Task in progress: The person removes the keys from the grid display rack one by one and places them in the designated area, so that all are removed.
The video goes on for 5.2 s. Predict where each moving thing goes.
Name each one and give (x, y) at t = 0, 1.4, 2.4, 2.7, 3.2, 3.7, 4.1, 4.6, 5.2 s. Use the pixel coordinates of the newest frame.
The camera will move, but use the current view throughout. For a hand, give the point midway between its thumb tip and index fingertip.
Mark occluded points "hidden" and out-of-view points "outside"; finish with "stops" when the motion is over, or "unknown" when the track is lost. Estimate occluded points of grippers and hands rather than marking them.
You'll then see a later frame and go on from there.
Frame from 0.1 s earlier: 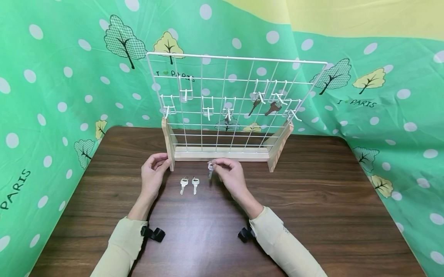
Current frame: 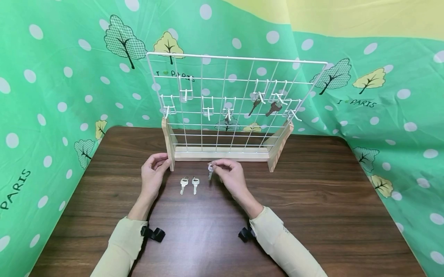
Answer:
silver key with ring: (210, 172) (207, 182) stops
right hand: (218, 167) (217, 177) (216, 179) (213, 182) (212, 184) (212, 183) (213, 182) (216, 178) (223, 159)

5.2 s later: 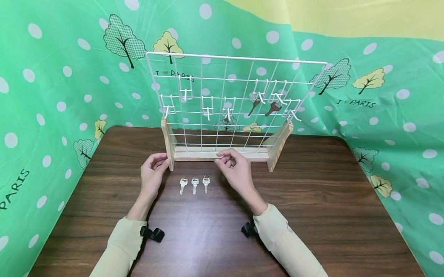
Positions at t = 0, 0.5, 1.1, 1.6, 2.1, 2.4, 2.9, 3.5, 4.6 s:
silver key with ring: (228, 120) (228, 120) (228, 120) (226, 120) (224, 121) (224, 123) (224, 126) (224, 129) (225, 147)
right hand: (223, 159) (229, 143) (233, 125) (229, 124) (230, 124) (231, 122) (231, 123) (231, 124) (233, 141)

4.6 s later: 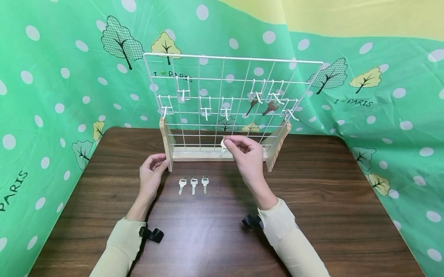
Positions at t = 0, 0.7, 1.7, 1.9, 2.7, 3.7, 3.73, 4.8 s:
silver key with ring: (223, 147) (221, 161) (215, 179) (215, 180) (217, 182) stops
right hand: (231, 140) (230, 155) (223, 174) (222, 176) (225, 177) (224, 177) (224, 177) (227, 166)

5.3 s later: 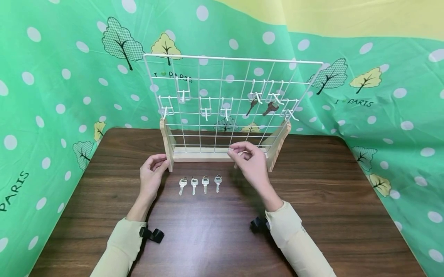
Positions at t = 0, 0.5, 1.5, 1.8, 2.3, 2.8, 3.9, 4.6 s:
silver key with ring: (253, 105) (253, 105) (252, 106) (251, 108) (251, 111) (252, 116) (255, 126) (246, 143)
right hand: (236, 150) (252, 127) (255, 110) (255, 111) (258, 108) (259, 108) (263, 118) (255, 137)

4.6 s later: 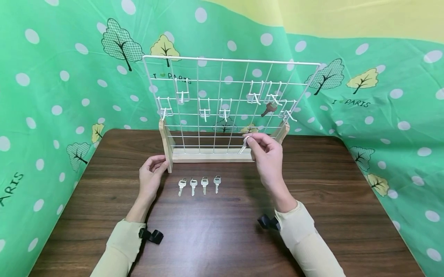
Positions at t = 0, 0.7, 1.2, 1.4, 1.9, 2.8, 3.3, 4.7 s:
silver key with ring: (245, 144) (237, 158) (233, 169) (232, 172) (230, 180) stops
right hand: (253, 138) (246, 156) (242, 166) (242, 169) (238, 176) (236, 179) (237, 178) (236, 182)

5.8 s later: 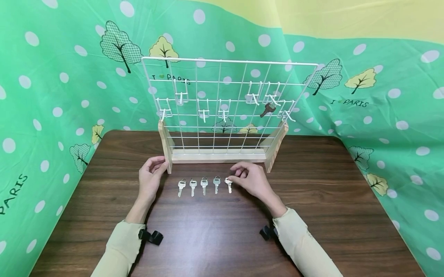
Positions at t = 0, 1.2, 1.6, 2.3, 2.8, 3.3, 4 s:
right hand: (236, 175) (273, 123) (275, 116) (278, 108) (278, 105) (275, 106) (283, 107)

